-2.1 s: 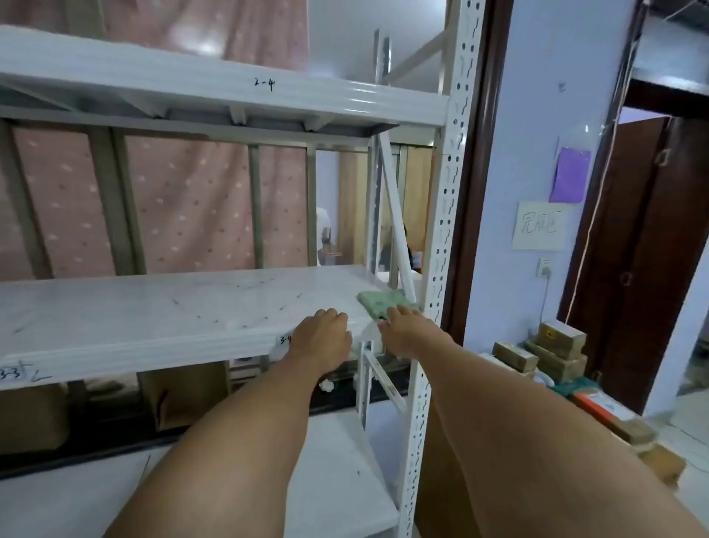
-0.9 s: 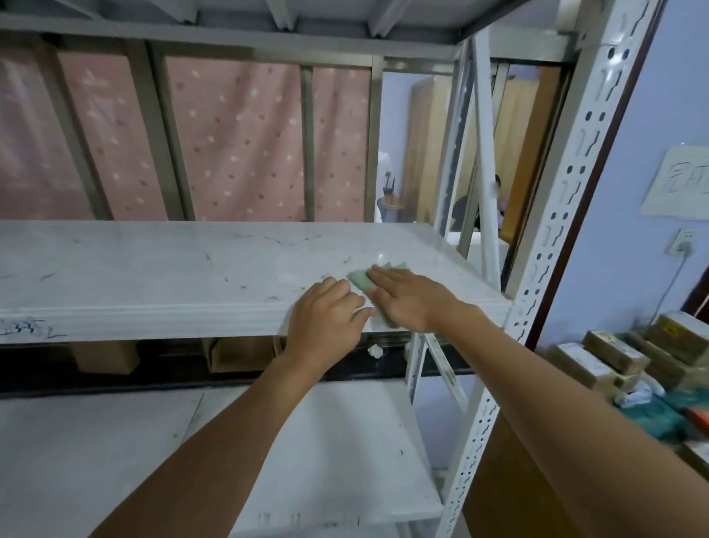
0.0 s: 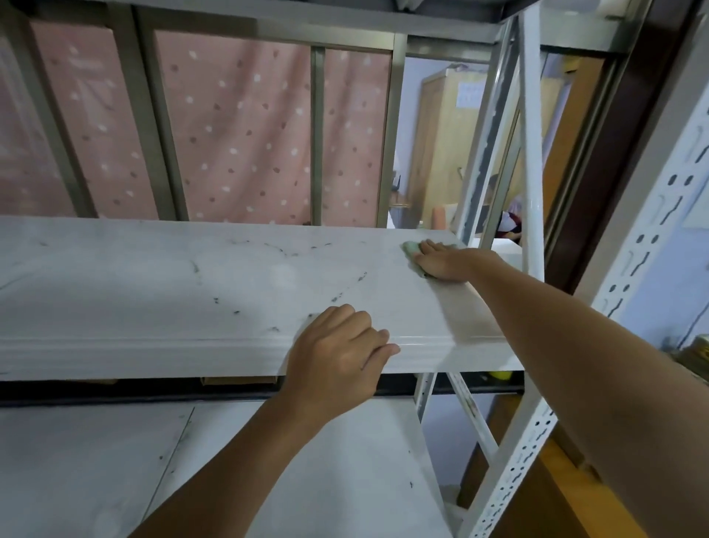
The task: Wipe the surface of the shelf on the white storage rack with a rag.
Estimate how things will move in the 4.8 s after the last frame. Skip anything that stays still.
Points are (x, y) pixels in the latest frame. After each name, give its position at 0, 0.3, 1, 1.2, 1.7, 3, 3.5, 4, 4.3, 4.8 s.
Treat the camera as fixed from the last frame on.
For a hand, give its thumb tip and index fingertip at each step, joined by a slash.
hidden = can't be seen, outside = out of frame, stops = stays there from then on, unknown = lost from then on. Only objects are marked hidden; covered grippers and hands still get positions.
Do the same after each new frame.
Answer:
green rag: (414, 253) (392, 271) (442, 271) (428, 252) (365, 252) (368, 243) (339, 259) (300, 281) (324, 260) (417, 266)
left hand: (390, 330)/(376, 337) (389, 331)/(373, 341) (389, 331)/(377, 338) (388, 330)/(377, 336) (387, 335)/(377, 338) (247, 311)/(201, 351) unknown
right hand: (412, 248)/(423, 240) (387, 271)/(388, 255) (443, 268)/(455, 257) (428, 249)/(440, 242) (364, 254)/(359, 241) (365, 238)/(375, 233) unknown

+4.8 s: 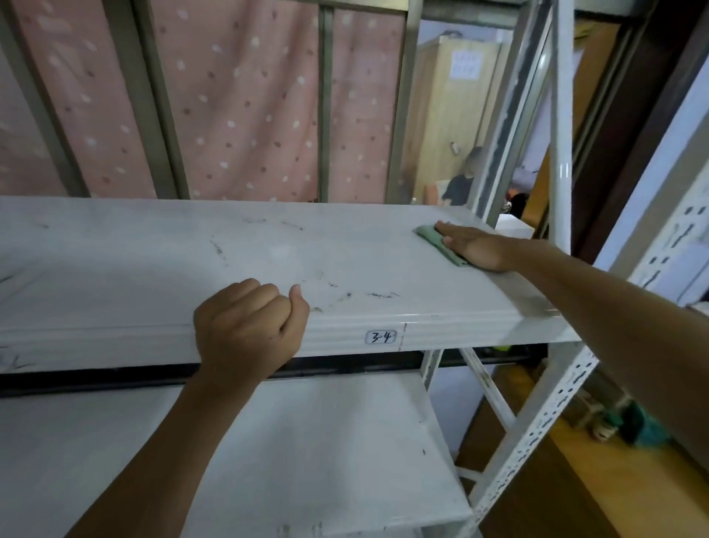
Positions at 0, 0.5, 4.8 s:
green rag: (441, 243) (359, 279) (147, 269)
left hand: (281, 276)/(264, 330) (263, 323)/(261, 333) (87, 271)/(81, 296)
right hand: (442, 238)/(437, 225) (362, 280)/(362, 254) (110, 254)/(76, 244)

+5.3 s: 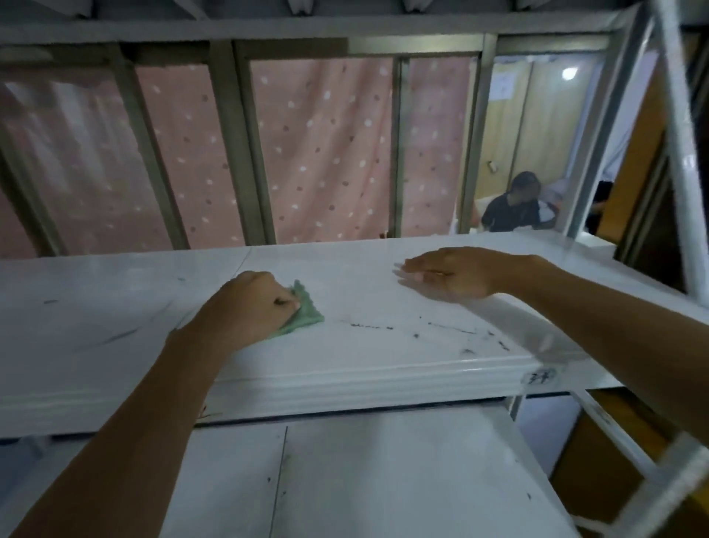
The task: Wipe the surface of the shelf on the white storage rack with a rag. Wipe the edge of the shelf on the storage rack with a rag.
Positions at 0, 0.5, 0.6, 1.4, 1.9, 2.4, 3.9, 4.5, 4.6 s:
green rag: (297, 310) (306, 303) (309, 302) (448, 334) (616, 516) (664, 358) (523, 338) (634, 306) (614, 292)
left hand: (288, 298)/(279, 316) (313, 294)/(293, 285) (319, 291)/(293, 286) (503, 317)/(481, 299) (644, 461)/(636, 421) (700, 319)/(640, 316) (550, 347)/(526, 366) (623, 353)/(590, 344) (623, 344)/(596, 339)
right hand: (412, 277)/(404, 266) (552, 285)/(534, 272) (557, 280)/(534, 268) (563, 274)/(539, 268) (572, 269)/(545, 265) (689, 301)/(629, 334) (505, 303)/(508, 309) (627, 271)/(632, 285) (599, 262)/(606, 271)

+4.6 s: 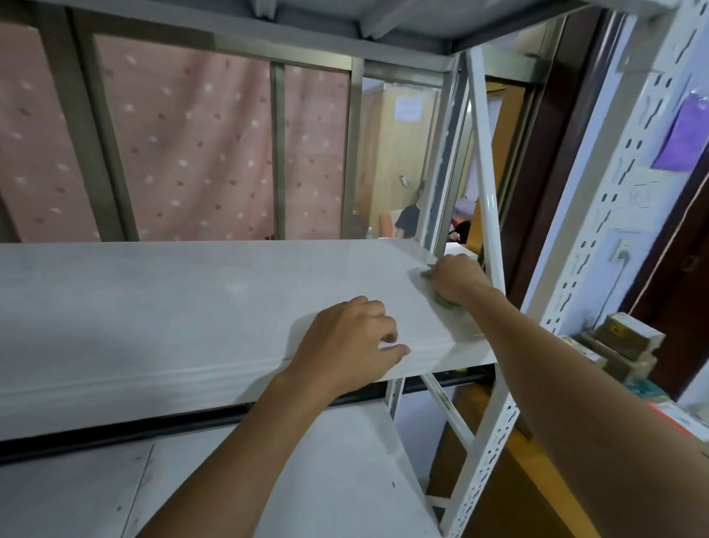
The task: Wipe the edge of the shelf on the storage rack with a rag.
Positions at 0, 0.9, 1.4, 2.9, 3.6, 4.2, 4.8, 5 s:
green rag: (443, 295) (405, 260) (289, 289) (175, 246) (113, 298) (43, 385) (279, 338) (344, 340)
left hand: (411, 339)/(397, 335) (383, 325)/(367, 337) (371, 318)/(348, 342) (85, 345)/(57, 377) outside outside (224, 349)/(219, 360) (215, 357)/(206, 372)
right hand: (432, 268)/(440, 276) (392, 242)/(404, 248) (297, 308)/(284, 303) (172, 241)/(189, 242) (77, 274)/(92, 276) outside/(13, 320) (285, 302)/(296, 287) (357, 307)/(363, 304)

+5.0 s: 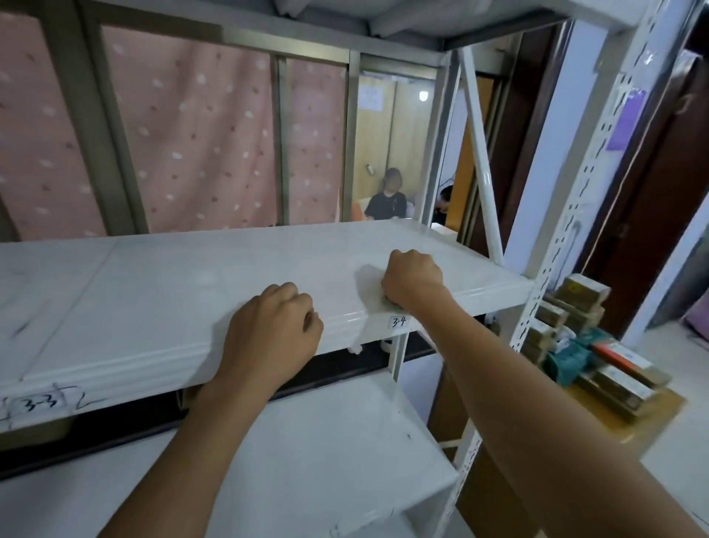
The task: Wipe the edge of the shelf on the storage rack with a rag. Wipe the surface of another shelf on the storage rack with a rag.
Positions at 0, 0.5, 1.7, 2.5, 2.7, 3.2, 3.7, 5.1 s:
green rag: (390, 300) (446, 302) (87, 330) outside outside (40, 333) outside (41, 298)
left hand: (303, 315)/(297, 328) (303, 320)/(292, 339) outside outside outside outside outside outside
right hand: (400, 270)/(401, 268) (431, 253)/(439, 255) (68, 289)/(135, 289) outside outside (29, 300)/(75, 302) outside (31, 271)/(69, 264)

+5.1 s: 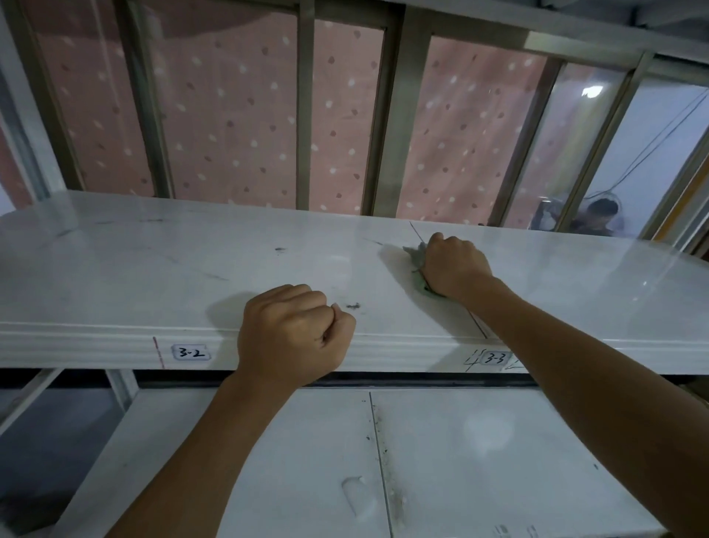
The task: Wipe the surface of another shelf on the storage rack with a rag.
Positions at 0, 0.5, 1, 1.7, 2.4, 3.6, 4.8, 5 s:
green rag: (421, 270) (355, 252) (415, 247) (366, 243) (379, 247) (306, 276) (287, 386) (285, 332)
left hand: (325, 296)/(309, 334) (321, 295)/(307, 334) (320, 296)/(303, 337) (328, 290)/(313, 328) (322, 296)/(305, 334) (317, 304)/(299, 351) (222, 333)/(222, 361) (191, 327)/(196, 357)
right hand: (429, 248)/(440, 246) (371, 247)/(368, 237) (420, 235)/(427, 233) (372, 236)/(373, 229) (388, 237)/(390, 230) (303, 259)/(307, 258) (270, 350)/(259, 338) (300, 315)/(292, 307)

